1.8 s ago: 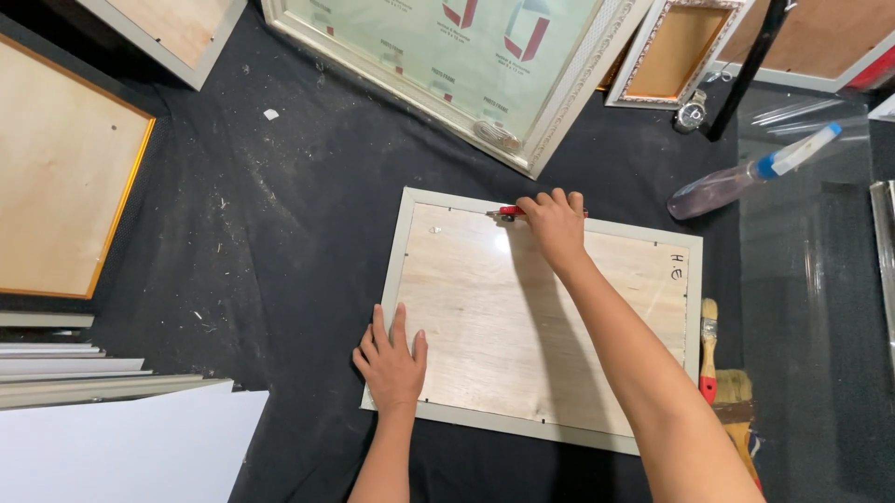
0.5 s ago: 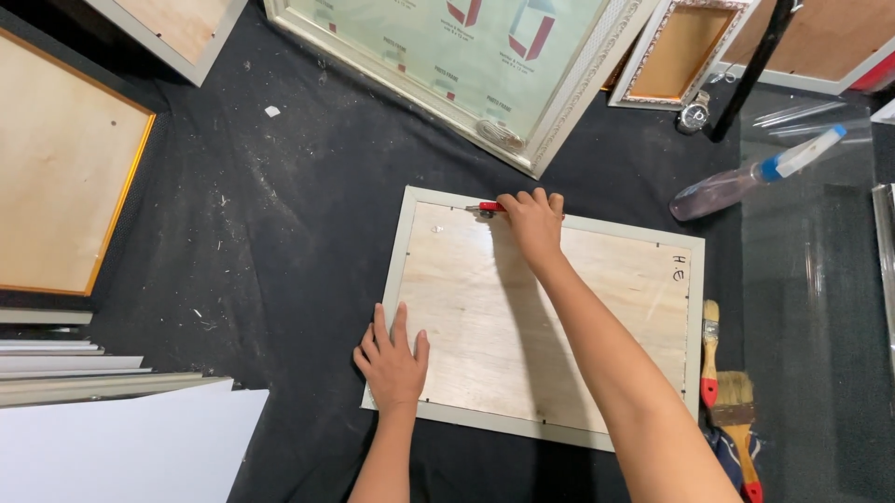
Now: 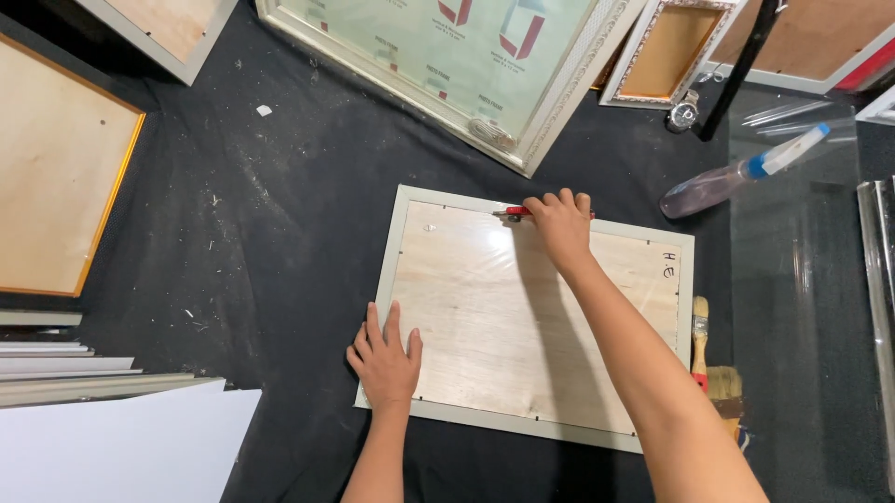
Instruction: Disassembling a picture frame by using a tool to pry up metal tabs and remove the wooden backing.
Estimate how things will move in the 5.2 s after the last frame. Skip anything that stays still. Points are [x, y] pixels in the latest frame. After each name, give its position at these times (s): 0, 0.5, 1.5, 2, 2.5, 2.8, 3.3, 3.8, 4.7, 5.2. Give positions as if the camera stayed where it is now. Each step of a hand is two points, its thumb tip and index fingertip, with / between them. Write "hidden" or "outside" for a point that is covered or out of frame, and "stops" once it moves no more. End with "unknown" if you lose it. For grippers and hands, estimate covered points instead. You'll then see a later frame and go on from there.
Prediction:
red utility knife: [538, 212] [557, 213] [590, 230] [590, 255] [560, 222] [565, 220] [580, 221] [579, 223] [589, 224] [582, 224]
left hand: [414, 329]/[394, 304] [415, 329]/[395, 305] [408, 335]/[396, 309] [497, 306]/[503, 246] [500, 302]/[503, 246] stops
right hand: [531, 217]/[529, 207] [546, 218]/[544, 208] [583, 236]/[586, 225] [584, 260]/[586, 251] [556, 226]/[551, 217] [559, 224]/[555, 214] [570, 223]/[570, 215] stops

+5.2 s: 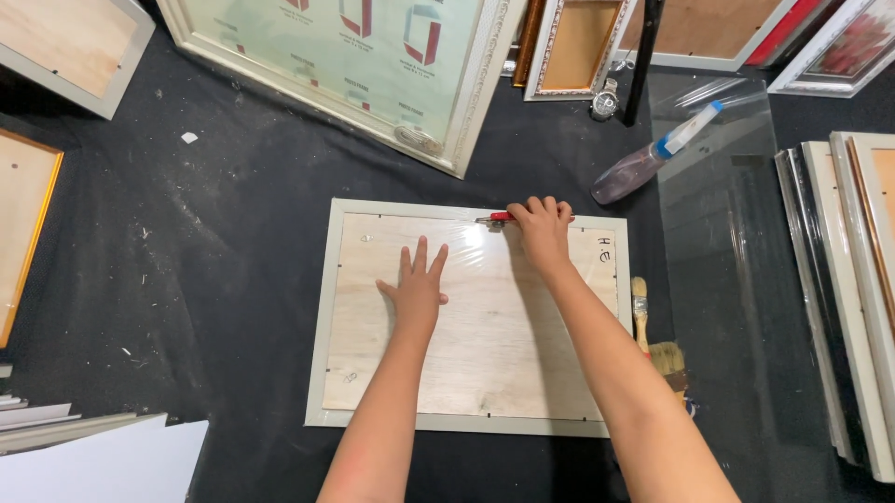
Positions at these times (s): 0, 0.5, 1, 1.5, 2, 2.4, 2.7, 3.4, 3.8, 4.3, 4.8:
red utility knife: [520, 217] [523, 219] [523, 217] [527, 216] [523, 217] [538, 217] [549, 216] [526, 215] [532, 221] [525, 218] [524, 217]
right hand: [515, 219]/[509, 212] [515, 223]/[508, 217] [512, 225]/[510, 216] [523, 221]/[515, 215] [518, 216]/[510, 213] [535, 218]/[527, 215] [546, 216]/[538, 214] [519, 219]/[516, 213] [525, 226]/[522, 220] [517, 222]/[516, 215] [521, 221]/[512, 215]

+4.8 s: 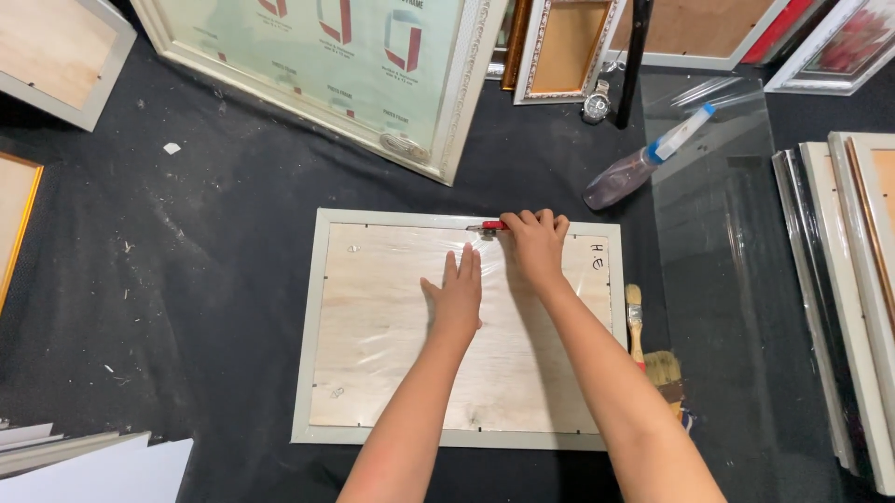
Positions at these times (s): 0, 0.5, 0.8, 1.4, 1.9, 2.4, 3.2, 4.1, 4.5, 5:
red utility knife: [513, 225] [532, 225] [539, 227] [540, 225] [541, 228] [574, 228] [602, 228] [623, 227] stops
right hand: [510, 229]/[502, 223] [527, 229]/[522, 223] [532, 229]/[529, 223] [533, 230]/[530, 221] [537, 228]/[532, 223] [567, 229]/[564, 226] [594, 229]/[595, 226] [618, 230]/[617, 225] stops

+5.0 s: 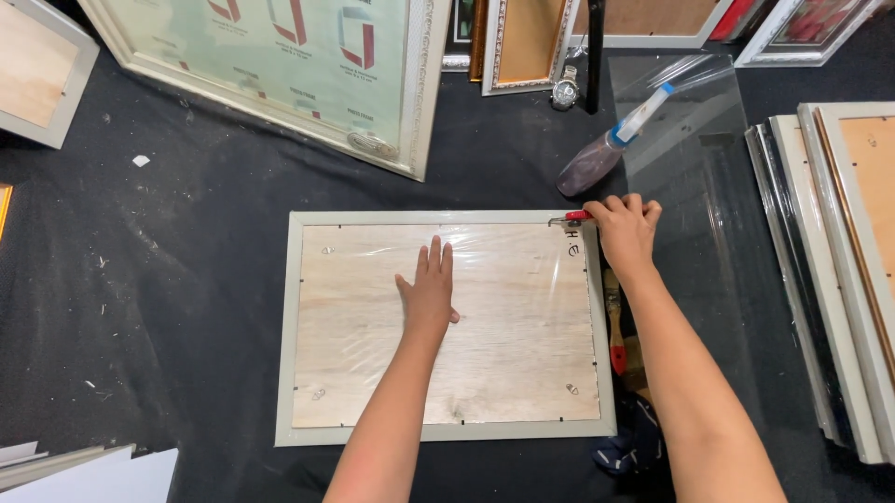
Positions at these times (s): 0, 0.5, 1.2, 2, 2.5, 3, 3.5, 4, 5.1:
red utility knife: [597, 214] [600, 215] [612, 214] [629, 211] [606, 214] stops
right hand: [594, 218]/[591, 211] [597, 220]/[594, 212] [603, 211]/[601, 211] [622, 207]/[615, 210] [601, 211]/[597, 212] [592, 214]/[590, 212] [599, 220]/[596, 214] [592, 216]/[587, 212] [595, 218]/[595, 215]

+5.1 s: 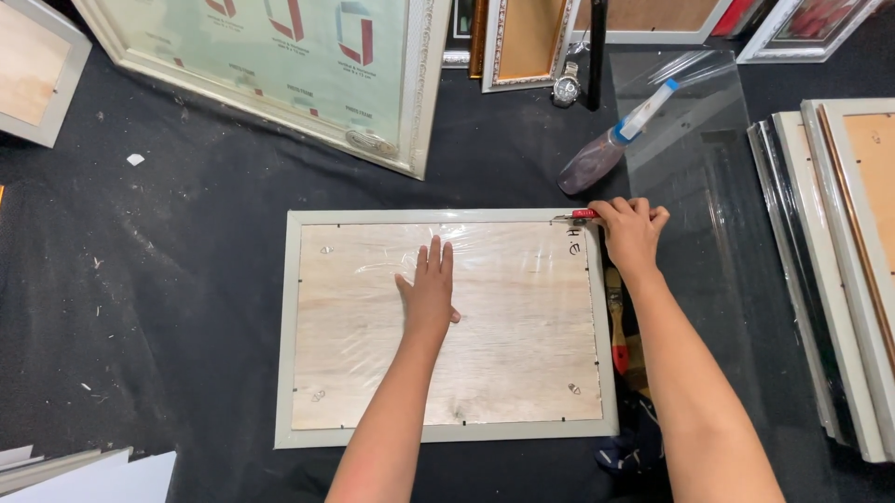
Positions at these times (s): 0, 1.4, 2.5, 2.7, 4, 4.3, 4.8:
red utility knife: [604, 212] [585, 239] [632, 352] [645, 350] [615, 346] [586, 358] [508, 425]
clear plastic wrap: [445, 320] [445, 320] [445, 320] [445, 320] [409, 329] [409, 319] [421, 320]
left hand: [455, 321]/[448, 246] [455, 322]/[446, 249] [554, 378]/[560, 339] [554, 385]/[556, 342] [400, 372]/[399, 368] [452, 393]/[432, 376] [460, 420]/[465, 370]
right hand: [597, 215]/[596, 212] [573, 243]/[573, 232] [625, 353]/[623, 346] [640, 349]/[637, 342] [607, 346]/[606, 343] [575, 364]/[577, 351] [514, 433]/[510, 419]

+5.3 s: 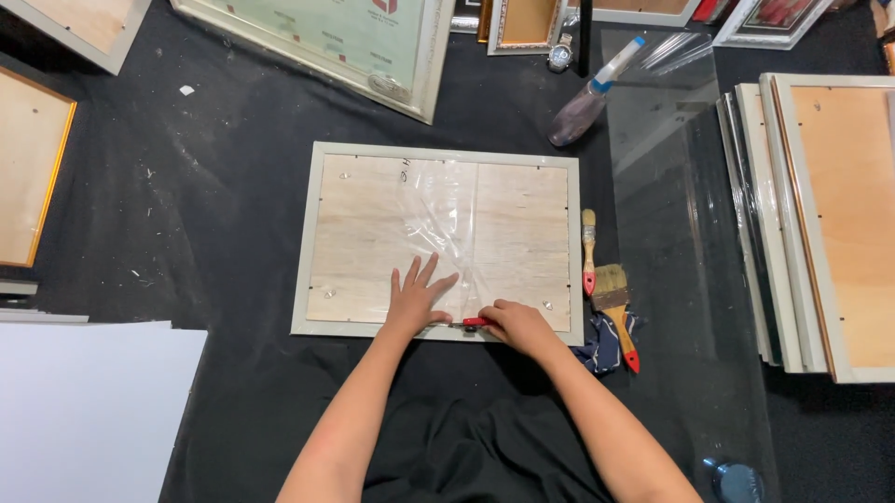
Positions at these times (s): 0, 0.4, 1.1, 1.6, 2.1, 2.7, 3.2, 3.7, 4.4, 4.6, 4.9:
red utility knife: [484, 323] [489, 323] [534, 293] [505, 313] [512, 326] [521, 329] [503, 323] [486, 311] [482, 303] [481, 308] [483, 315]
clear plastic wrap: [424, 240] [425, 238] [277, 229] [234, 222] [214, 235] stops
left hand: [450, 321]/[458, 277] [449, 310]/[458, 278] [232, 261]/[232, 254] [185, 251]/[165, 247] [289, 260]/[211, 252] [440, 355]/[417, 312] [446, 360]/[422, 328] [446, 369]/[441, 329] [444, 368]/[446, 328] stops
right hand: [488, 328]/[484, 318] [499, 329]/[493, 319] [525, 286]/[526, 280] [505, 298]/[501, 299] [511, 288]/[504, 314] [521, 305]/[519, 307] [496, 333]/[500, 314] [479, 317]/[489, 309] [473, 317]/[479, 303] [475, 323]/[478, 307] [492, 324]/[481, 310]

